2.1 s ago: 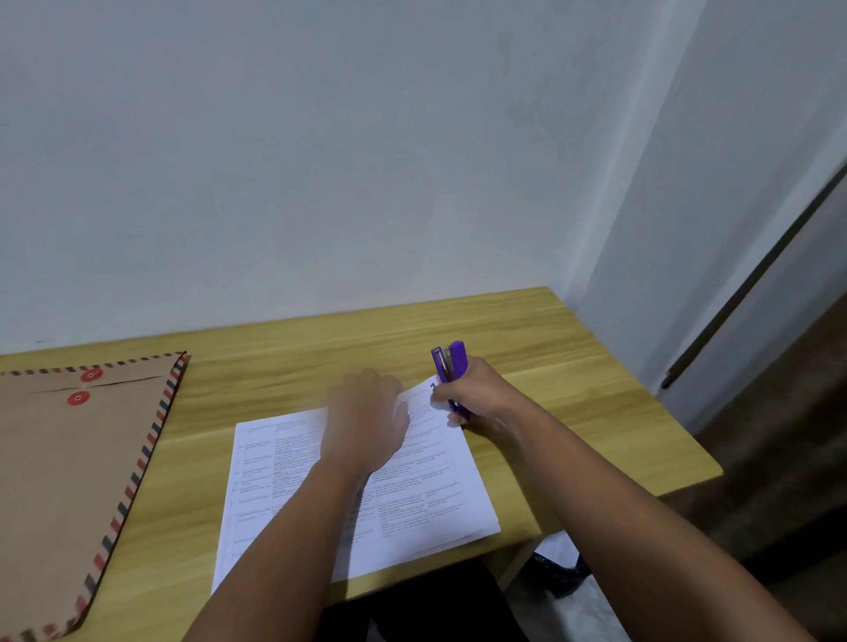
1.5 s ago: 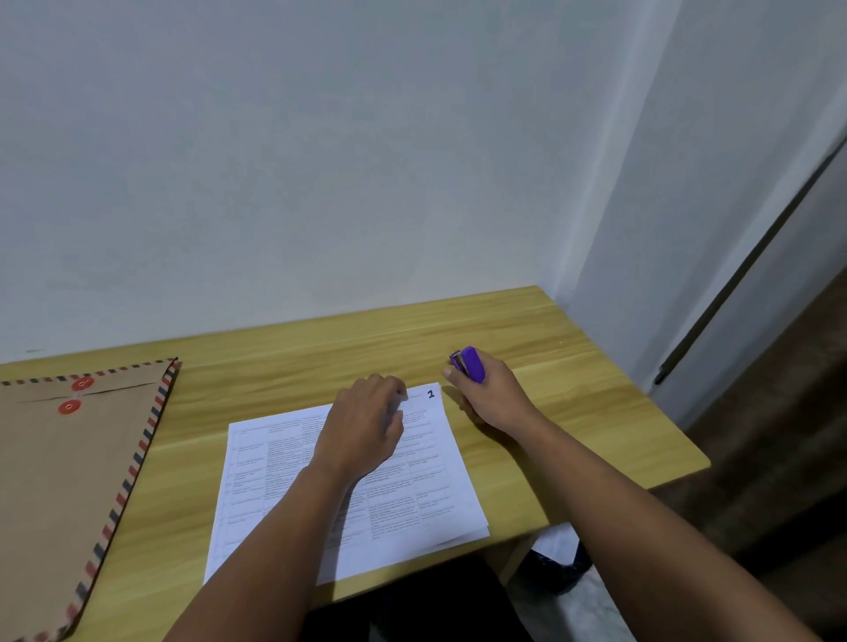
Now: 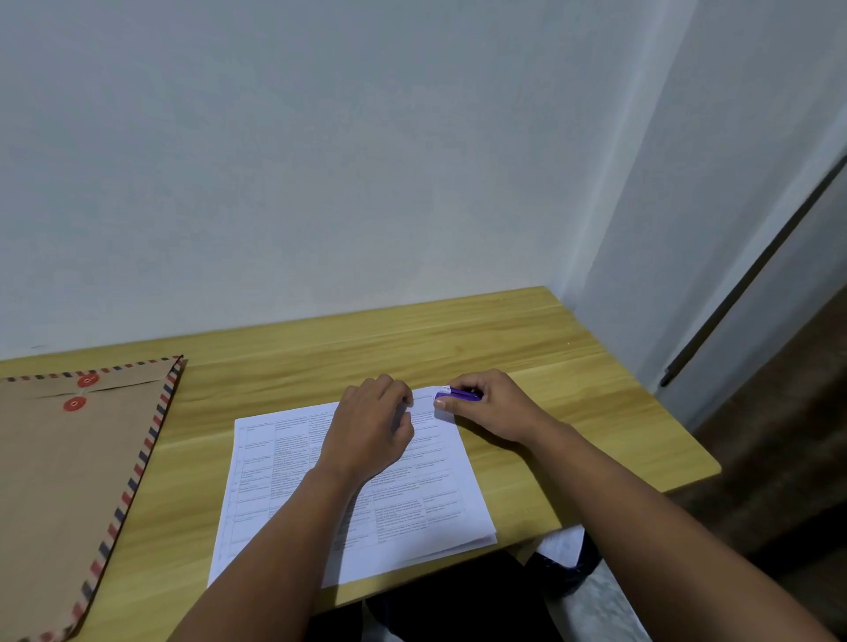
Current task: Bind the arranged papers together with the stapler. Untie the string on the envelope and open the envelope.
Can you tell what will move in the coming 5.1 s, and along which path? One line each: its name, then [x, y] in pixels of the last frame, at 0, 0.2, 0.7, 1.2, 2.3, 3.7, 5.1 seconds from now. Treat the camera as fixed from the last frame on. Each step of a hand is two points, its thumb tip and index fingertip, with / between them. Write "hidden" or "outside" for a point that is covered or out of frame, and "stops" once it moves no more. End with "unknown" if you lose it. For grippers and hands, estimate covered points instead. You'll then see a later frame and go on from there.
purple stapler: [466, 396] [466, 396] [460, 394] [452, 392] [532, 392] hidden hidden
stack of printed white papers: [355, 484] [355, 485] [356, 482] [356, 482] [384, 470] [406, 446] [406, 446]
brown string-tie envelope with striped border: [60, 498] [60, 498] [60, 498] [60, 498] [60, 498] [2, 507] [82, 553]
left hand: [404, 419]/[406, 407] [405, 420]/[407, 408] [404, 418]/[407, 408] [403, 419]/[406, 408] [427, 408]/[436, 397] [20, 451]/[3, 427] [95, 444]/[92, 410]
right hand: [436, 397]/[440, 403] [436, 398]/[444, 406] [433, 397]/[458, 405] [423, 393]/[460, 399] [503, 386]/[523, 372] [107, 450]/[137, 402] [177, 411]/[171, 402]

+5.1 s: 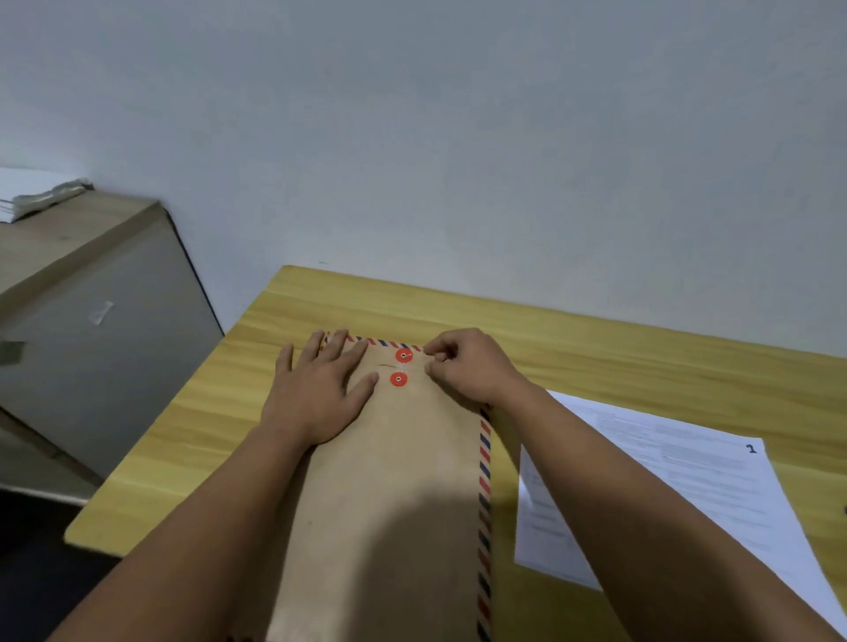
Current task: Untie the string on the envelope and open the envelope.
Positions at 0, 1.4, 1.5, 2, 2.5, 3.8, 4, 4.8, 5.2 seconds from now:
right hand: [432, 366]/[425, 355] [401, 374]/[392, 365] [408, 382]/[398, 369] [424, 392]/[420, 387] [432, 384]/[432, 383] [425, 346]/[424, 353] [420, 328]/[420, 337] [378, 338]/[382, 342] [411, 365]/[409, 366]

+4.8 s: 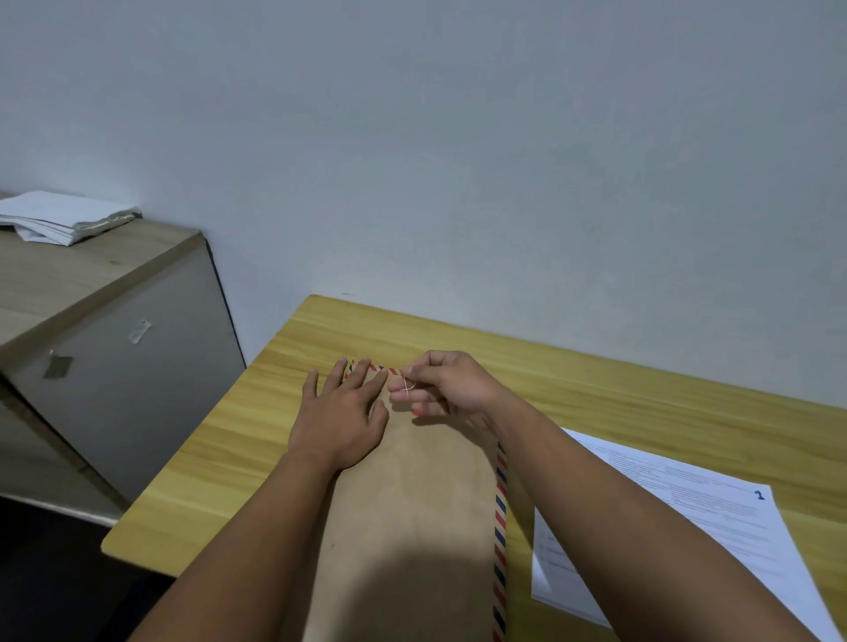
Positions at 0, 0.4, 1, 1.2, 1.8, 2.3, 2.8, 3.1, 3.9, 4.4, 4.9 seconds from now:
right hand: [402, 369]/[406, 373] [430, 396]/[429, 397] [420, 372]/[412, 379] [455, 357]/[446, 360] [447, 366]/[443, 373] [417, 393]/[417, 399] [428, 427]/[430, 427] [402, 383]/[406, 392] [448, 343]/[446, 346] [419, 396]/[418, 409] [458, 429]/[471, 431]

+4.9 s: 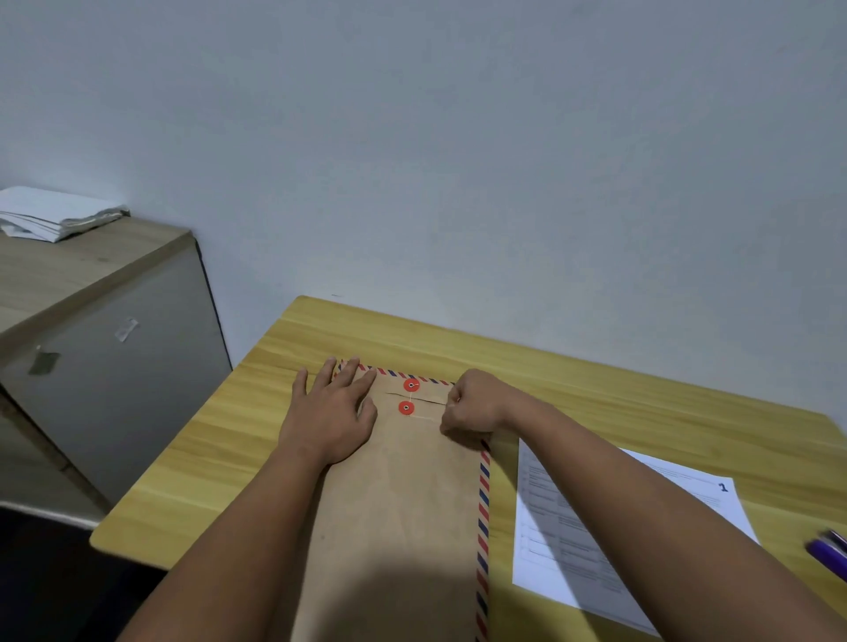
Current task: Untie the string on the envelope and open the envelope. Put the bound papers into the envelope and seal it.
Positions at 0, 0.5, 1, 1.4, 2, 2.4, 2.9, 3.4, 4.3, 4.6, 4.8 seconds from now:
stack of printed white papers: [642, 539] [642, 539] [642, 539] [642, 539] [642, 539] [642, 539] [642, 539] [642, 539] [613, 518] [683, 459] [720, 436]
brown string-tie envelope with striped border: [389, 507] [392, 500] [389, 495] [362, 452] [397, 441] [391, 451] [375, 433] [379, 426] stops
left hand: [368, 398]/[373, 364] [371, 401]/[364, 372] [371, 403]/[372, 374] [412, 399]/[405, 385] [537, 491]/[502, 432] [495, 483]/[497, 413] [470, 467]/[478, 410] [479, 469]/[480, 414] [481, 466]/[482, 406] [475, 465]/[480, 407] [474, 460]/[478, 403]
right hand: [445, 425]/[458, 427] [463, 348]/[464, 329] [429, 386]/[419, 376] [488, 374]/[489, 393] [545, 469]/[535, 430] [537, 475]/[550, 415] [553, 467]/[558, 430] [680, 528]/[743, 511] [722, 507]/[721, 475] [821, 434]/[822, 378] outside

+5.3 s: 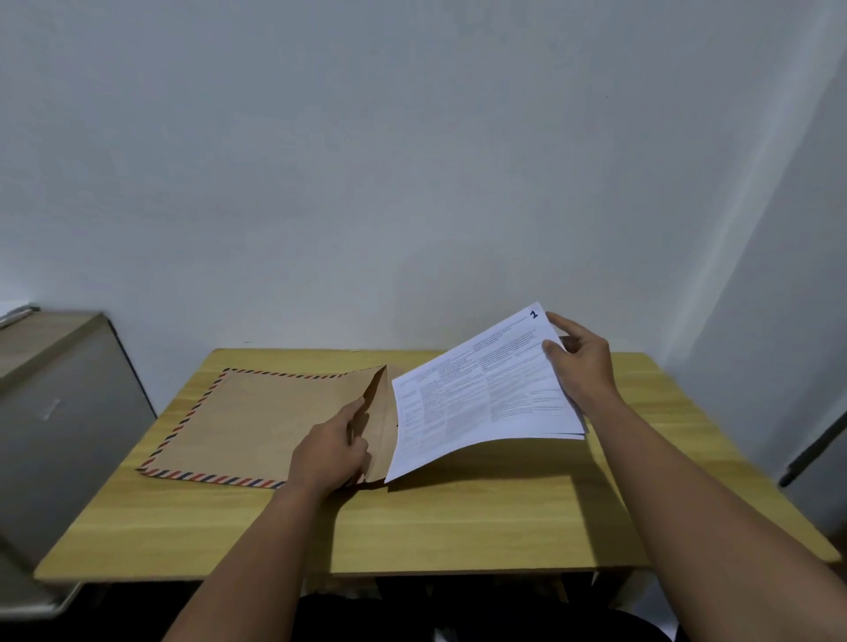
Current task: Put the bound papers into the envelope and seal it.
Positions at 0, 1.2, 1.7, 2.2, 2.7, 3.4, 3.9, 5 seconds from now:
stack of printed white papers: [484, 394] [417, 406] [421, 413] [421, 412] hidden hidden hidden hidden
brown string-tie envelope with striped border: [271, 425] [294, 417] [307, 424] [308, 427] [311, 434] [377, 459] [420, 472] [442, 499]
left hand: [356, 439]/[359, 397] [369, 429]/[369, 389] [390, 433]/[389, 396] [395, 439]/[393, 404] [408, 436]/[408, 393] [430, 405]/[414, 382] [418, 438]/[408, 408] [424, 424]/[421, 399]
right hand: [551, 343]/[549, 313] [452, 377]/[457, 334] [441, 389]/[454, 352] [448, 412]/[443, 414] [420, 424]/[416, 426] [487, 430]/[481, 433] [476, 383]/[458, 388] [459, 400]/[451, 393]

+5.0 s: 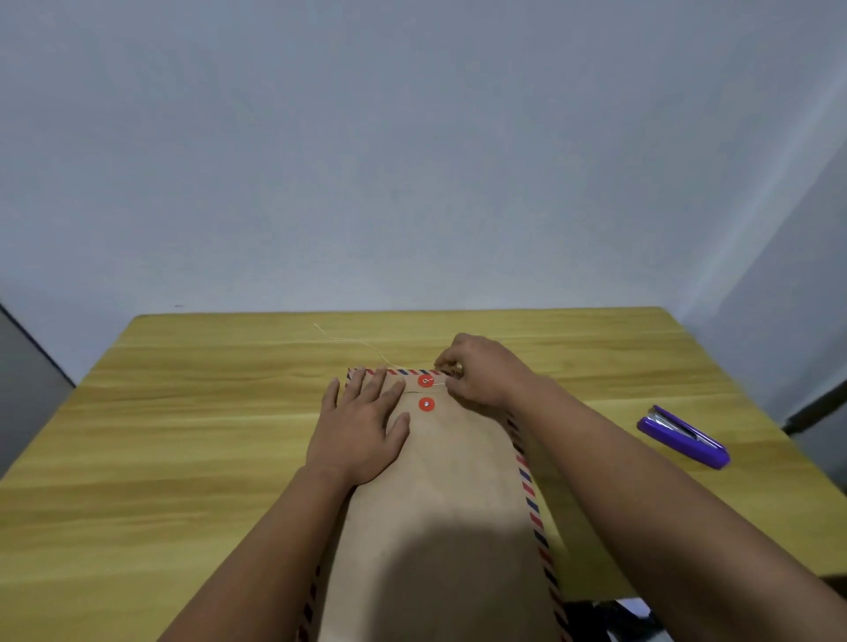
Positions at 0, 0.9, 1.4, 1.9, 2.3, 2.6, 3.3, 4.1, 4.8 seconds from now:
right hand: [448, 377]/[438, 367] [429, 381]/[442, 376] [470, 277]/[468, 267] [469, 401]/[461, 407] [452, 413]/[456, 423] [434, 411]/[427, 418] [421, 370]/[417, 377] [432, 397]/[426, 402] [474, 409]/[466, 417]

